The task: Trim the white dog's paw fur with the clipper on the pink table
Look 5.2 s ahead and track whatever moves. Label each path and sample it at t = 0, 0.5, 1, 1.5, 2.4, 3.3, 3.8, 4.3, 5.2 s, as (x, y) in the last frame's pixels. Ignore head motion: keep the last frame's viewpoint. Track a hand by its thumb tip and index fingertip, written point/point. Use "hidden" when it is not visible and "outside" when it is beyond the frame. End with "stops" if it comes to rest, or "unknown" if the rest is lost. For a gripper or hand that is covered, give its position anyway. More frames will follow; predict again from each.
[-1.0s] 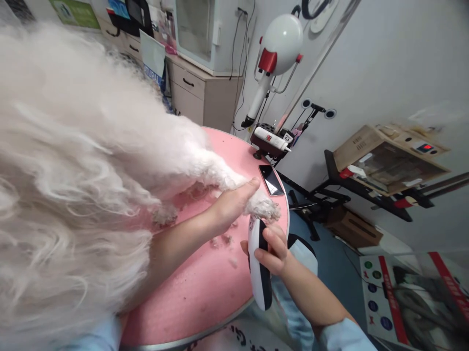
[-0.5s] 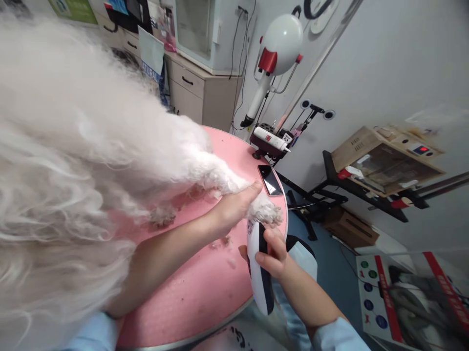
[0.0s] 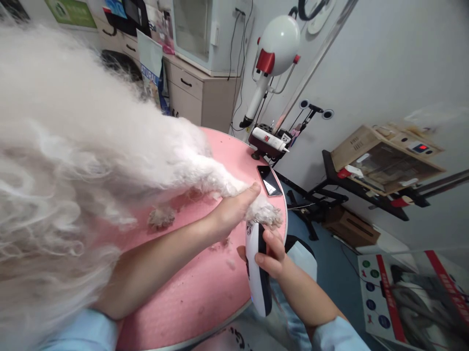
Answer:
white and black pet clipper: (259, 268) (261, 274) (258, 269) (287, 286) (293, 277) (268, 270) (276, 260) (303, 236) (287, 270)
fluffy white dog: (88, 146) (95, 145) (96, 149) (107, 159) (112, 162) (108, 160) (110, 160) (106, 156) (98, 146)
left hand: (264, 180)/(269, 205) (264, 182)/(260, 202) (262, 181)/(259, 203) (263, 184)/(254, 204) (253, 183)/(247, 195) (255, 183)/(247, 195) (256, 183)/(251, 196) unknown
right hand: (241, 249)/(251, 254) (251, 249)/(251, 257) (252, 246)/(251, 256) (266, 257)/(277, 254) (263, 257)/(281, 244) (252, 251)/(257, 253) (253, 238)/(258, 226) (284, 244)/(286, 221) (260, 259)/(278, 233)

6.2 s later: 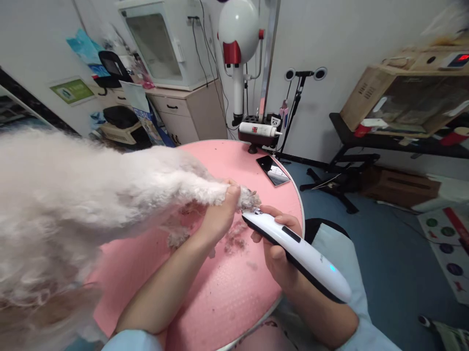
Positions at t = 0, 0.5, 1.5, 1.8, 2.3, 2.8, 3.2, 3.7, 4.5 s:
white and black pet clipper: (295, 251) (299, 270) (263, 257) (292, 263) (311, 237) (313, 219) (310, 220) (293, 248) hidden
fluffy white dog: (81, 200) (74, 202) (61, 213) (70, 211) (75, 202) (75, 203) (72, 207) stops
right hand: (276, 253)/(277, 225) (276, 290)/(292, 234) (246, 244)/(249, 246) (259, 248)/(274, 232) (284, 239)/(290, 214) (295, 218)/(289, 205) (295, 217)/(288, 205) (272, 257)/(274, 216) unknown

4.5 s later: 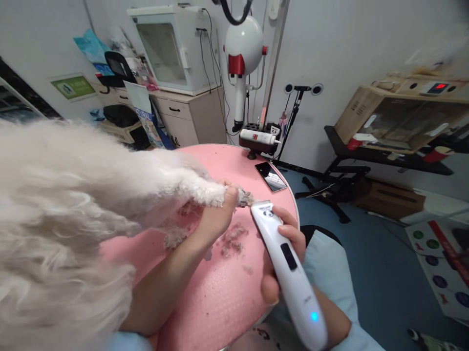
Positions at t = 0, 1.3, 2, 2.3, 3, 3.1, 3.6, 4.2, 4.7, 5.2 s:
white and black pet clipper: hidden (300, 222) (308, 236) (311, 247) (301, 232) (300, 230) (291, 193) (293, 207) (289, 217) (294, 209)
fluffy white dog: (81, 200) (72, 206) (76, 203) (70, 209) (68, 207) (69, 207) (71, 207) (87, 200) (91, 200) (86, 202)

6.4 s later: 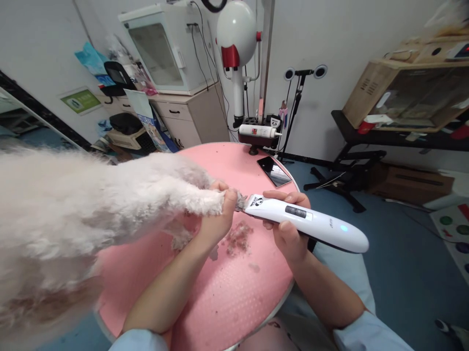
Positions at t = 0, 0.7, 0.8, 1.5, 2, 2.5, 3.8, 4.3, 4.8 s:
white and black pet clipper: (304, 221) (289, 215) (300, 211) (291, 201) (294, 203) (279, 236) (316, 247) (314, 239) (281, 221)
fluffy white dog: (81, 214) (80, 212) (79, 213) (74, 216) (71, 219) (67, 217) hidden (56, 228) (54, 233)
right hand: (283, 221)/(288, 204) (285, 215)/(278, 195) (292, 209)/(284, 195) (286, 200)/(278, 191) (282, 201)/(277, 192) (260, 246)/(266, 205) (319, 259)/(295, 229) (284, 250)/(292, 221) (262, 235)/(265, 208)

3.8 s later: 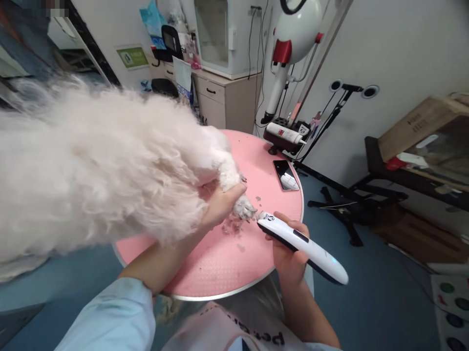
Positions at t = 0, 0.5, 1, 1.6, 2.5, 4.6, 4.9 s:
white and black pet clipper: (302, 246) (303, 235) (280, 213) (286, 197) (277, 195) (287, 214) (286, 217)
right hand: (301, 254)/(289, 227) (276, 235)/(289, 216) (261, 219)/(270, 199) (277, 200)/(276, 193) (268, 196)/(266, 189) (281, 209)/(275, 202) (279, 213)/(273, 204)

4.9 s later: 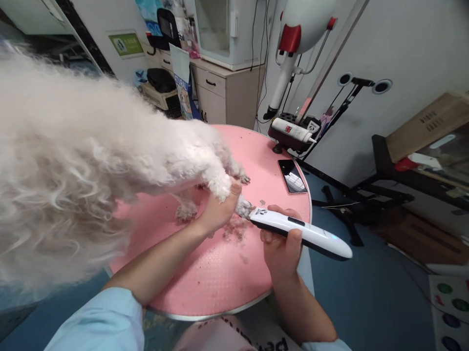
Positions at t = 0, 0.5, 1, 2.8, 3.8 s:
white and black pet clipper: (300, 231) (303, 236) (286, 259) (288, 217) (291, 254)
fluffy white dog: (92, 161) (86, 162) (82, 166) hidden (94, 164)
right hand: (293, 227)/(284, 213) (302, 238)/(292, 214) (258, 246)/(272, 234) (292, 212)/(279, 205) (261, 255)/(279, 228)

